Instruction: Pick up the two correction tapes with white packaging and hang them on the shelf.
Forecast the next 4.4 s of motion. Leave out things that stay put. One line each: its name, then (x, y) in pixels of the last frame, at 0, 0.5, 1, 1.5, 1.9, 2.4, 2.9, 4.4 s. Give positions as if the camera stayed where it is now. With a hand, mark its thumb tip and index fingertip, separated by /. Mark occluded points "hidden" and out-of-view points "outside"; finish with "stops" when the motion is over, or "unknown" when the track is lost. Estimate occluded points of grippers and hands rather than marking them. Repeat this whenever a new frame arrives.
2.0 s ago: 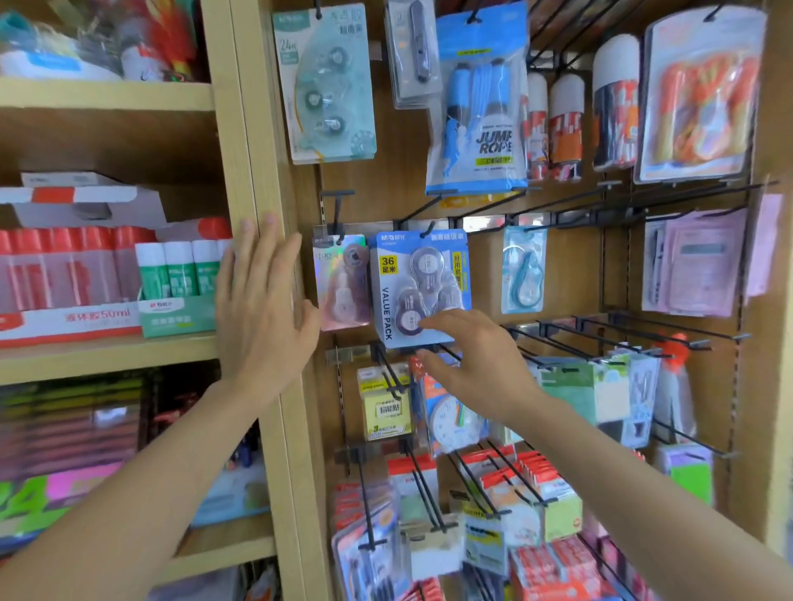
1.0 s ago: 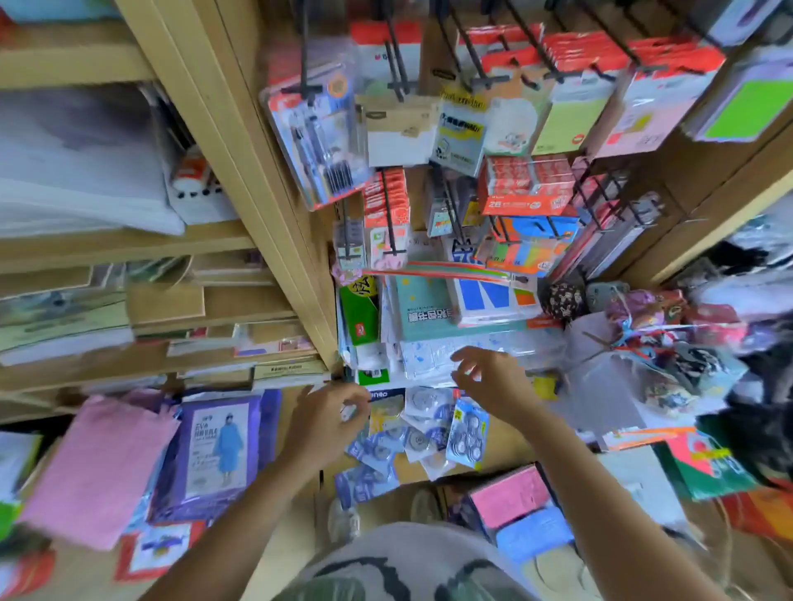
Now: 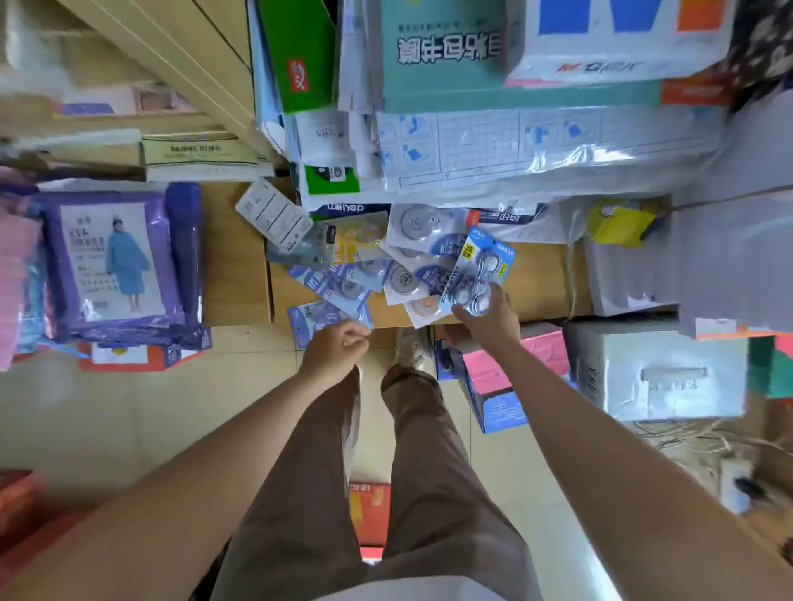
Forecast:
blue value pack of correction tapes: (477, 273) (478, 272) (420, 320) (315, 341) (261, 347) (234, 357) (221, 341) (71, 310)
light blue-green correction tape pack: (304, 244) (304, 244) (304, 244) (304, 244) (304, 244) (304, 244) (279, 251) (292, 274)
blue 30m correction tape pack: (317, 322) (317, 322) (317, 322) (317, 322) (319, 319) (317, 295) (333, 294) (333, 294)
white pack with black printed text: (274, 214) (274, 214) (274, 214) (274, 214) (274, 214) (274, 214) (269, 219) (38, 264)
left hand: (367, 345)/(372, 339) (401, 318)/(403, 312) (422, 338)/(414, 322) (320, 350)/(313, 345) (271, 356)/(256, 368) (242, 367)/(232, 374) (232, 351)/(222, 351) (111, 320)/(105, 331)
right hand: (454, 310)/(487, 289) (454, 291)/(494, 270) (406, 360)/(439, 315) (398, 330)/(402, 306) (353, 338)/(334, 305) (341, 332)/(330, 293) (307, 269)/(294, 229) (339, 273)/(341, 277)

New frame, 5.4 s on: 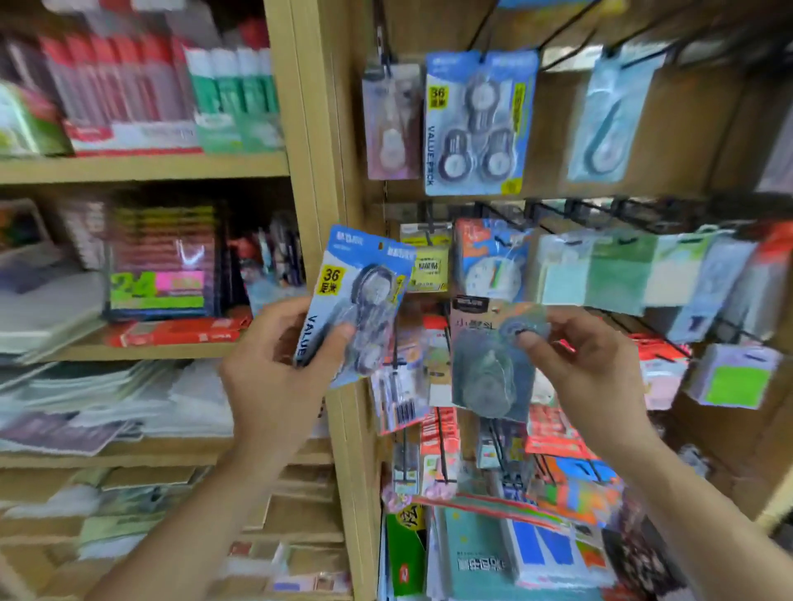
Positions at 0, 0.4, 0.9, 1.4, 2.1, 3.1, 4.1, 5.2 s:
blue value pack of correction tapes: (356, 304) (328, 131) (312, 152) (312, 187) (318, 199) (471, 148) (499, 142) (489, 136)
light blue-green correction tape pack: (493, 359) (482, 167) (409, 108) (399, 105) (386, 110) (377, 89) stops
left hand: (346, 327)/(330, 310) (304, 130)/(272, 110) (278, 135)/(251, 122) (277, 171)/(250, 141) (271, 177)/(246, 148) (353, 80)/(338, 44) (328, 95)/outside (327, 97)/(305, 5)
right hand: (518, 337)/(524, 327) (505, 114)/(512, 99) (415, 54)/(415, 43) (409, 47)/(408, 34) (403, 70)/(419, 49) (492, 113)/(498, 95) (518, 101)/(526, 87) (432, 150)/(443, 95)

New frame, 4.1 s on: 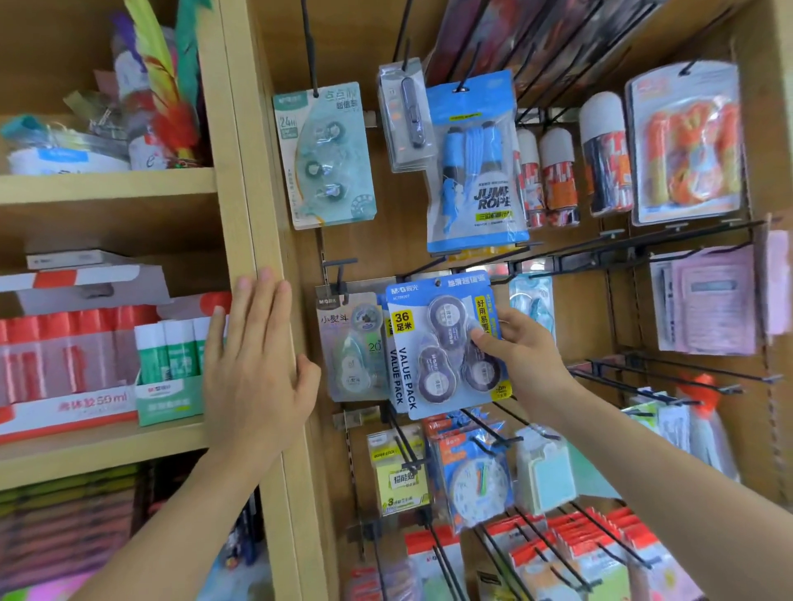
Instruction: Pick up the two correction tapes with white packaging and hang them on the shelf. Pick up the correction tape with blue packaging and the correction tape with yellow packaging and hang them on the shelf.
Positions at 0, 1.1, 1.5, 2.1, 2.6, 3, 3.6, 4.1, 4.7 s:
light blue-green correction tape pack: (354, 344) (354, 344) (338, 344) (349, 356) stops
left hand: (295, 353)/(271, 281) (295, 355)/(274, 287) (300, 355)/(275, 288) (297, 356)/(275, 293) (353, 525)/(352, 502) outside unknown
right hand: (472, 331)/(473, 316) (402, 382)/(403, 331) (348, 381)/(341, 330) (388, 376)/(390, 363) (514, 526)/(499, 483) outside outside outside outside

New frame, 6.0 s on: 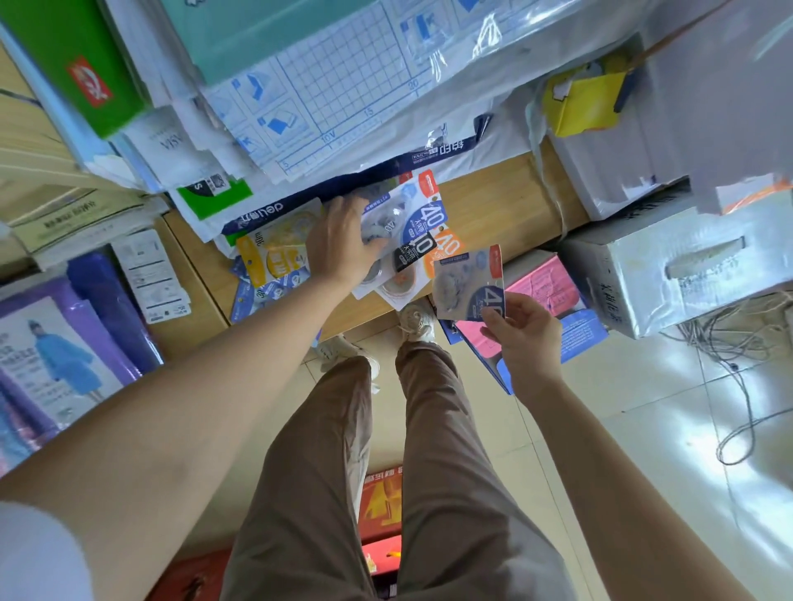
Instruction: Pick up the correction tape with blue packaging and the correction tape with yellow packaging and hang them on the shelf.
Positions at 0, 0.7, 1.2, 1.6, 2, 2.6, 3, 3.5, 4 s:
white correction tape pack marked 40: (468, 284) (541, 344) hidden hidden hidden hidden hidden hidden hidden
white correction tape pack marked 40: (399, 216) (366, 301) hidden hidden hidden hidden hidden hidden hidden
left hand: (384, 238)/(360, 212) (351, 335)/(322, 297) unknown
right hand: (488, 314)/(491, 303) (575, 362)/(576, 363) unknown

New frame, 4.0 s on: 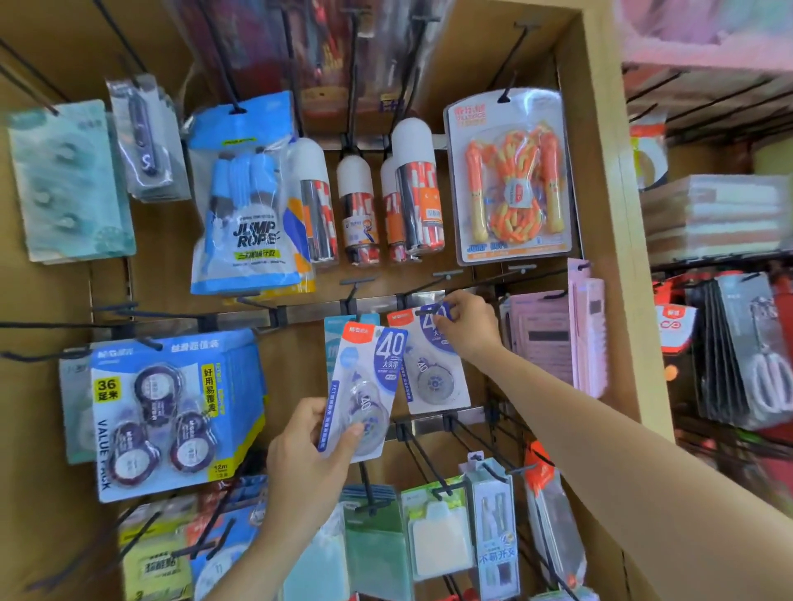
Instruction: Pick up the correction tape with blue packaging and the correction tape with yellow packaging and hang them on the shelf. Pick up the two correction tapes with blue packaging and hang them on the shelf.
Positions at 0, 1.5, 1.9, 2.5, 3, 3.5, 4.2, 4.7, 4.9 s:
white correction tape pack marked 40: (429, 359) (403, 366) (403, 366) (403, 366) hidden hidden hidden hidden hidden
white correction tape pack marked 40: (362, 392) (460, 362) (454, 360) (440, 360) (418, 357) stops
left hand: (360, 425)/(341, 417) (390, 492)/(377, 496) (387, 497)/(377, 495) (387, 497)/(378, 495) (390, 499)/(373, 496) outside unknown
right hand: (435, 314)/(443, 301) (480, 379)/(483, 368) (478, 374)/(480, 363) (457, 359)/(466, 351) (457, 396)/(465, 361) outside unknown

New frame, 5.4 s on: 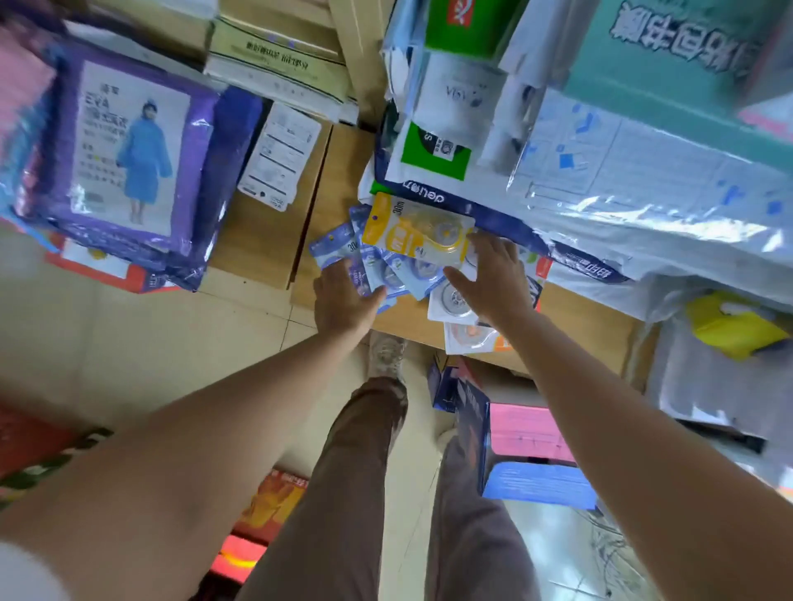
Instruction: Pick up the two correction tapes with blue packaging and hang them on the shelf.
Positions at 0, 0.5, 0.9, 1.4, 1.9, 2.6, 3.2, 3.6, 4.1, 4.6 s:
yellow correction tape pack: (418, 232) (407, 231) (434, 249) (479, 294) (537, 376) hidden hidden hidden hidden hidden
blue 30m correction tape pack: (375, 257) (368, 250) (362, 249) (343, 238) (401, 355) hidden hidden hidden hidden hidden
left hand: (386, 288)/(353, 267) (366, 286)/(343, 265) (371, 263)/(338, 249) (349, 270)/(327, 251) (400, 381)/(377, 352) unknown
right hand: (449, 270)/(471, 240) (425, 257)/(455, 221) (441, 292)/(477, 256) (492, 329)/(515, 307) (559, 400)/(573, 379) unknown

